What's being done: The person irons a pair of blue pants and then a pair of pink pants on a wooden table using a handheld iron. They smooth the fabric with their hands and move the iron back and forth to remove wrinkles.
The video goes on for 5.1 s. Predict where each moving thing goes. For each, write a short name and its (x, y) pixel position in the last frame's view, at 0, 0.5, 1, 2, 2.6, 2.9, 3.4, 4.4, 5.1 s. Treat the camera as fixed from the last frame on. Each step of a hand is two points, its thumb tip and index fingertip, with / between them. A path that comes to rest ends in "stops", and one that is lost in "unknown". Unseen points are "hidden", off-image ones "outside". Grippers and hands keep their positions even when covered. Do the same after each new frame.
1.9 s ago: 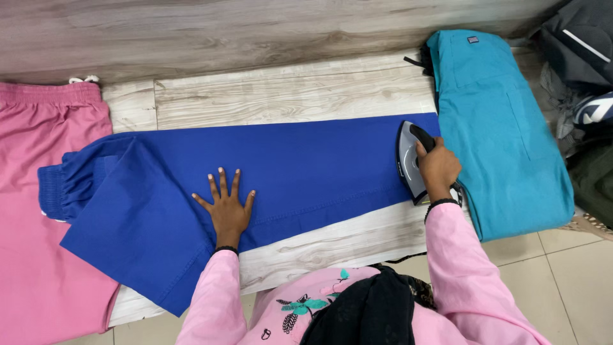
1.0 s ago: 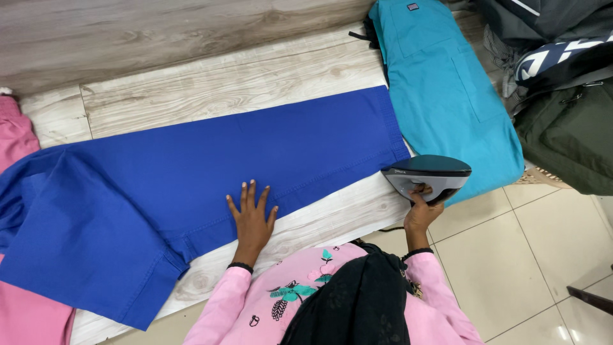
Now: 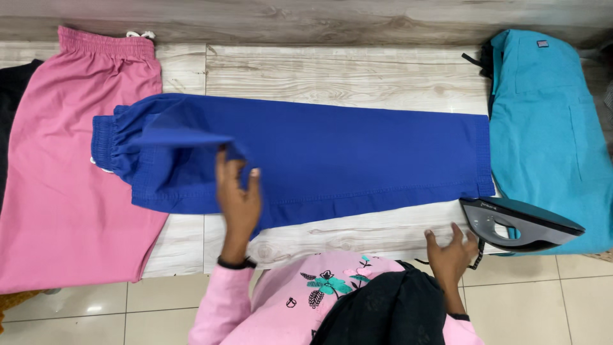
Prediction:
blue pants: (283, 161) (287, 157) (288, 157) (285, 144) (283, 149) (282, 153) (287, 154) (314, 131) (455, 147)
left hand: (257, 171)/(246, 161) (193, 197)/(165, 209) (331, 149)/(328, 137) (263, 199)/(277, 169) (260, 215)/(281, 189) (267, 227)/(276, 202) (191, 161)/(194, 155) unknown
right hand: (429, 234)/(456, 227) (394, 223)/(399, 211) (354, 184)/(371, 139) (463, 136)/(479, 112) (454, 173)/(471, 166) (449, 177)/(462, 163) (338, 222)/(344, 177) outside/(612, 137) unknown

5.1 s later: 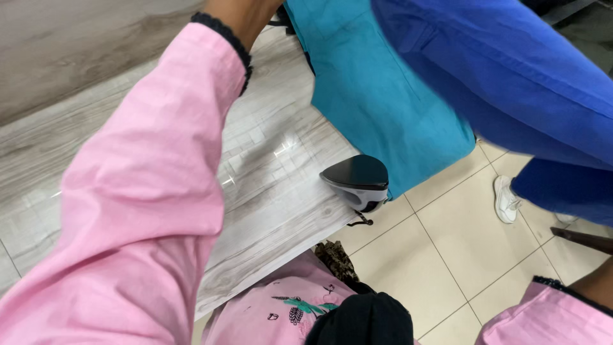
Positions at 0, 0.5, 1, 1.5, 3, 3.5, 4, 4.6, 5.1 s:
blue pants: (336, 113) (418, 97) stops
pink pants: outside outside outside outside outside outside outside (165, 198) (161, 186)

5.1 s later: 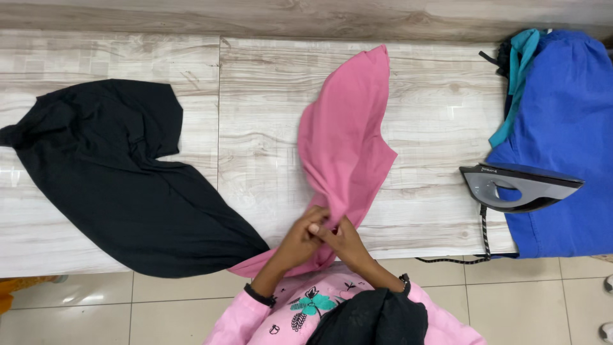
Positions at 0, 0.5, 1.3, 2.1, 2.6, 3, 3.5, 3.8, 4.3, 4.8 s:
pink pants: (345, 158) (369, 163) (397, 173) (281, 103) (326, 51) (312, 90) (288, 111) (279, 106) (283, 111) (277, 119)
black pants: (120, 172) (146, 174) (157, 180) stops
left hand: (325, 228)/(327, 205) (238, 210)/(203, 199) (343, 199)/(315, 128) (155, 46)/(135, 2) (187, 86)/(193, 52) (124, 122)/(126, 86) (309, 157)/(299, 130) (292, 155)/(270, 125) (295, 163)/(275, 137) (309, 177)/(289, 157)
right hand: (317, 229)/(328, 211) (402, 159)/(397, 146) (432, 162)/(421, 142) (418, 147)/(423, 139) (603, 92)/(602, 67) (467, 138)/(458, 106) (373, 182)/(386, 153) (389, 186)/(391, 159) (418, 163)/(421, 139) (441, 183)/(447, 181)

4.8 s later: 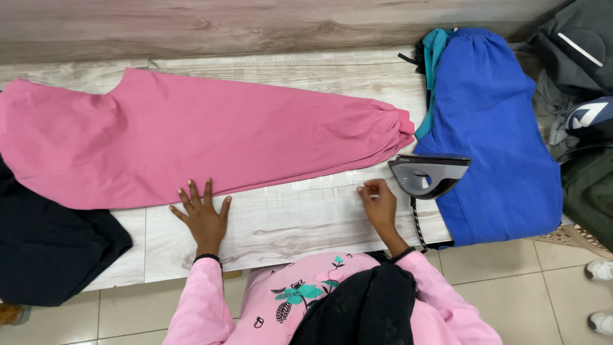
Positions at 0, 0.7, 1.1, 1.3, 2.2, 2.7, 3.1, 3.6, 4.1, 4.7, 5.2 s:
gray and black iron: (428, 174) (357, 146) (267, 152) (276, 128) (334, 133) (370, 146) (387, 150) (300, 151) (269, 153) (281, 172) (275, 138)
pink pants: (196, 139) (196, 139) (196, 139) (196, 139) (196, 139) (196, 139) (215, 154) (224, 149) stops
left hand: (229, 197)/(208, 179) (230, 188)/(203, 175) (254, 171)/(245, 148) (253, 171)/(243, 148) (252, 169)/(244, 146) (269, 177)/(260, 153) (277, 193)/(273, 168) (247, 208)/(241, 189) (226, 199)/(220, 188) (221, 199)/(217, 191) (217, 214)/(211, 197)
right hand: (360, 190)/(367, 188) (355, 158)/(370, 147) (276, 147)/(279, 122) (286, 119)/(293, 97) (343, 122)/(358, 104) (380, 137)/(396, 121) (397, 140)/(412, 123) (315, 146)/(320, 121) (283, 148)/(286, 123) (294, 165)/(299, 139) (289, 129)/(296, 103)

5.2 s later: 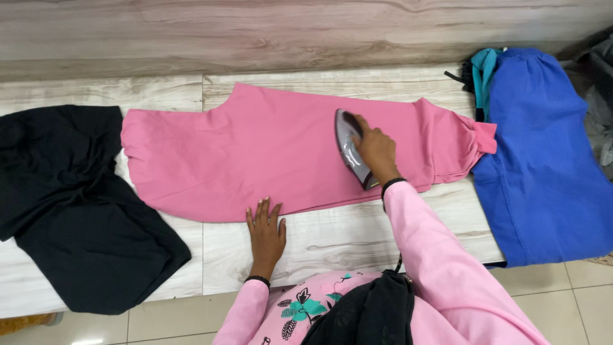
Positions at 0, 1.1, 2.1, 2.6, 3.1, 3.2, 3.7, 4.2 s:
gray and black iron: (353, 148) (257, 162) (272, 125) (309, 124) (390, 145) (392, 154) (283, 177) (257, 207)
left hand: (283, 220)/(278, 204) (260, 196)/(239, 175) (261, 193)/(241, 171) (264, 175)/(255, 121) (265, 178)/(254, 126) (266, 175)/(253, 132) (252, 220)/(238, 191) (220, 205)/(216, 185)
right hand: (353, 139)/(360, 114) (256, 165)/(249, 138) (270, 116)/(277, 92) (309, 114)/(321, 92) (394, 132)/(410, 118) (394, 142)/(409, 126) (276, 177)/(277, 151) (252, 210)/(250, 183)

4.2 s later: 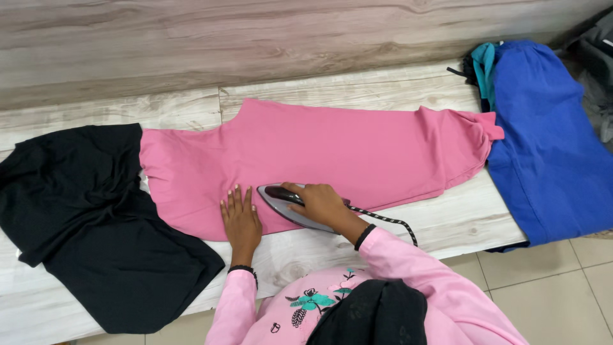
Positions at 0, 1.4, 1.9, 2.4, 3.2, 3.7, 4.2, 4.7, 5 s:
gray and black iron: (294, 205) (376, 193) (395, 192) (341, 194) (386, 189) (429, 182) (459, 177) (489, 180) (459, 177)
pink pants: (311, 163) (311, 163) (311, 163) (275, 174) (269, 177) (269, 177) (289, 169) (331, 163) (331, 163)
left hand: (254, 206)/(249, 187) (264, 209)/(252, 193) (338, 187)/(327, 164) (292, 200)/(276, 176) (323, 196)/(307, 177) (334, 198)/(320, 175) (354, 224)/(344, 195) (334, 213)/(342, 193) (358, 204)/(367, 186)
right hand: (290, 209)/(285, 182) (374, 185)/(381, 163) (394, 188)/(402, 164) (337, 191)/(338, 164) (387, 181)/(393, 157) (429, 173)/(439, 153) (463, 167)/(477, 149) (490, 168)/(508, 149) (459, 171)/(472, 148)

